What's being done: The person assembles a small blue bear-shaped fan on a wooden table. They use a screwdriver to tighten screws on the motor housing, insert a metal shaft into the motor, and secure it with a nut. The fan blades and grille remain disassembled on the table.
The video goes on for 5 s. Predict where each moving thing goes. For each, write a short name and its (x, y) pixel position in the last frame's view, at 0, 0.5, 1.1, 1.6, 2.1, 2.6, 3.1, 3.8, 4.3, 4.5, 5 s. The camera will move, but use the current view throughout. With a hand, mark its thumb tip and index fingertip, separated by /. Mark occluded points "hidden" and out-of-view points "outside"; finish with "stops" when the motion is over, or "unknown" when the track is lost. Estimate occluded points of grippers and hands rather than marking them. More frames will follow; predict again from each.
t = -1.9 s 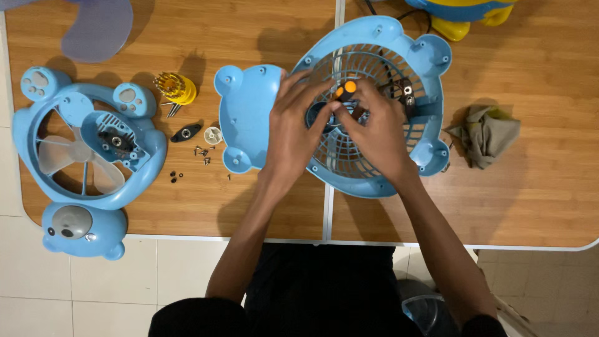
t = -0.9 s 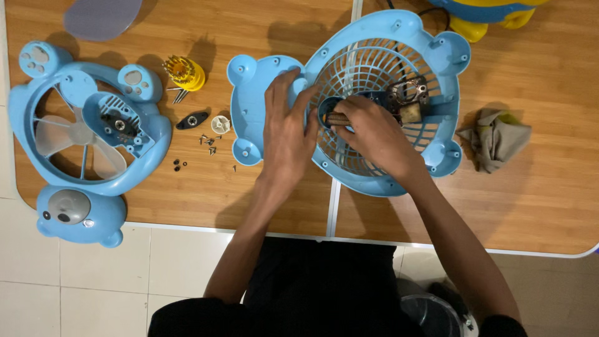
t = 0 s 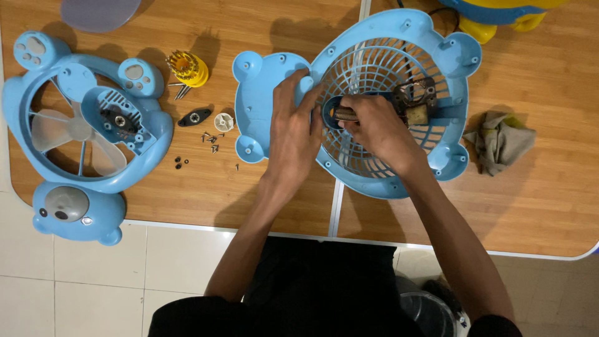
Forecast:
black and orange screwdriver: (346, 114) (352, 100) (356, 104) (351, 104) (354, 108) (358, 116) (361, 115) (362, 116) (363, 117) (359, 113) (363, 120)
left hand: (316, 113)/(323, 83) (316, 111)/(322, 82) (315, 110)/(322, 83) (314, 112)/(321, 81) (323, 111)/(334, 88) (361, 125)/(365, 102) (368, 121)/(366, 95) (369, 123)/(365, 102) (363, 127)/(375, 102) (368, 122)/(364, 98) (368, 129)/(372, 112)
right hand: (338, 125)/(338, 112) (345, 109)/(349, 101) (347, 101)/(349, 89) (342, 104)/(344, 94) (340, 117)/(347, 98) (350, 125)/(364, 109) (356, 126)/(362, 109) (356, 128)/(357, 108) (354, 130)/(355, 109) (356, 129)/(357, 105) (361, 127)/(363, 108)

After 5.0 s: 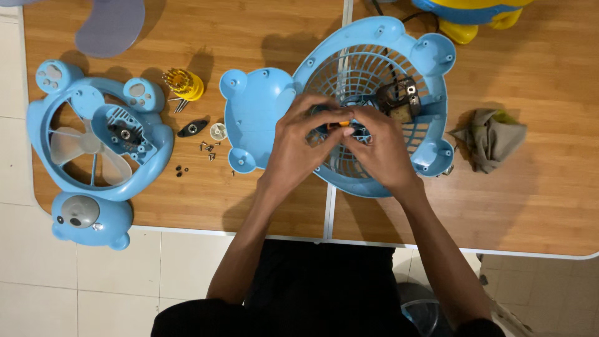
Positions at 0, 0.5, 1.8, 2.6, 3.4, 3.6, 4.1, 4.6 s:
left hand: (347, 132)/(348, 115) (336, 128)/(342, 112) (347, 124)/(340, 109) (359, 124)/(347, 112) (351, 127)/(336, 106) (349, 127)/(337, 120) (343, 132)/(340, 113) (342, 134)/(338, 114)

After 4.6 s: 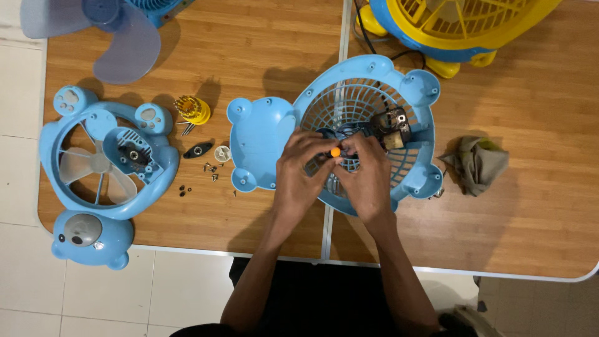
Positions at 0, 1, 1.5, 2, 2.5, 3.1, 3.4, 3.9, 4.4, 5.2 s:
black and orange screwdriver: (333, 154) (343, 146) (337, 148) (342, 143) (334, 149) (337, 146) (343, 148) (347, 152) (337, 148) (339, 146)
left hand: (339, 161)/(334, 142) (314, 152)/(314, 132) (308, 163)/(312, 132) (309, 164)/(314, 139) (331, 209)/(316, 144) (323, 200)/(316, 156) (324, 199)/(316, 155) (323, 198)/(319, 154) (325, 198)/(317, 155) (318, 195)/(315, 168)
right hand: (330, 162)/(342, 147) (331, 153)/(341, 135) (326, 158)/(332, 144) (328, 147)/(343, 138) (329, 158)/(327, 141) (326, 154)/(334, 141) (327, 149)/(342, 142) (325, 152)/(339, 143) (336, 155)/(333, 137) (331, 150)/(341, 137)

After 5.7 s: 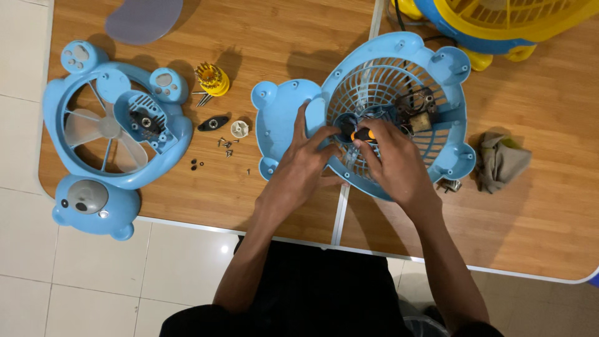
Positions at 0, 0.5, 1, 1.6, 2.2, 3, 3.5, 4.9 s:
black and orange screwdriver: (363, 135) (369, 134) (368, 133) (363, 135) (369, 132) (434, 130) (476, 133) (494, 122)
metal fan motor with wires: (416, 109) (416, 109) (416, 109) (416, 109) (416, 109) (416, 109) (434, 117) (427, 109)
left hand: (339, 179)/(337, 152) (337, 182)/(336, 158) (339, 180)/(336, 156) (339, 180)/(338, 151) (335, 181)/(338, 152) (353, 189)/(341, 152) (401, 141)/(411, 111) (412, 104)/(425, 89)
right hand: (354, 142)/(362, 123) (355, 139)/(367, 123) (355, 137)/(369, 115) (357, 147)/(357, 131) (359, 134)/(368, 128) (428, 131)/(444, 126) (475, 142)/(486, 130) (491, 136)/(487, 120)

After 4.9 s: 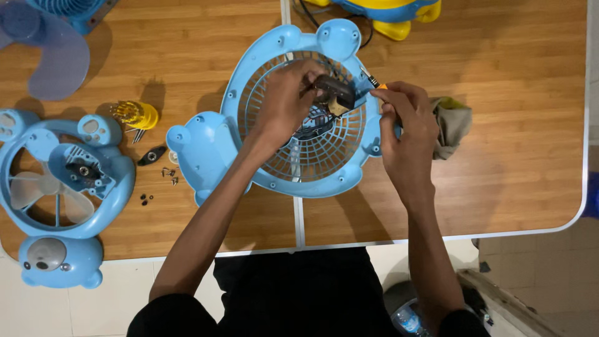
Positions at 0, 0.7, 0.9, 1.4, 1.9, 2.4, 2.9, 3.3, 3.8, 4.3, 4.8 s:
black and orange screwdriver: (383, 90) (330, 140) (335, 140) (325, 132) stops
metal fan motor with wires: (334, 93) (308, 90) (311, 93) (317, 92) (329, 95) (332, 90) (329, 91) (328, 87) (330, 90) (328, 92) (329, 96)
left hand: (318, 92)/(322, 75) (289, 97)/(284, 78) (289, 100)/(287, 81) (295, 99)/(295, 82) (295, 108)/(292, 71) (305, 135)/(304, 111) (296, 115)/(300, 107) (299, 110)/(297, 101) (304, 126)/(302, 113) (297, 113)/(301, 108) (318, 140)/(301, 82)
right hand: (387, 104)/(376, 90) (331, 156)/(320, 142) (328, 138)/(327, 128) (318, 103)/(319, 81) (319, 106)/(326, 91) (326, 102)/(336, 84) (324, 105)/(336, 88) (326, 101)/(334, 87) (329, 100)/(337, 88) (325, 102)/(334, 90) (316, 100)/(337, 105)

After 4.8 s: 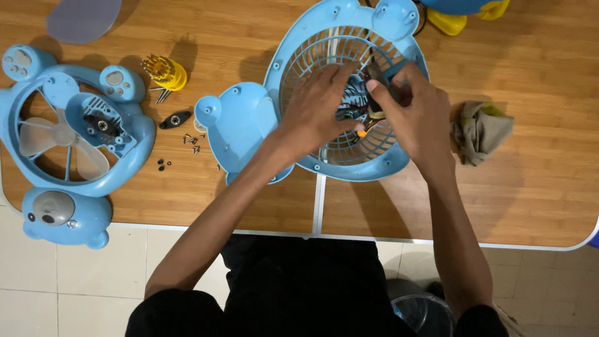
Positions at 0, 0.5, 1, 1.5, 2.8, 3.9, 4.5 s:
metal fan motor with wires: (378, 82) (372, 87) (368, 85) (377, 86) (355, 93) (348, 99) (348, 98)
left hand: (360, 127)/(358, 62) (370, 124)/(364, 57) (365, 120)/(360, 50) (334, 104)/(343, 95) (332, 100)/(327, 92) (320, 102)/(323, 90) (328, 106)/(329, 102)
right hand: (371, 85)/(391, 93) (362, 89)/(385, 87) (365, 100)/(376, 70) (375, 112)/(380, 60) (370, 116)/(351, 70) (364, 126)/(345, 79) (358, 127)/(344, 74)

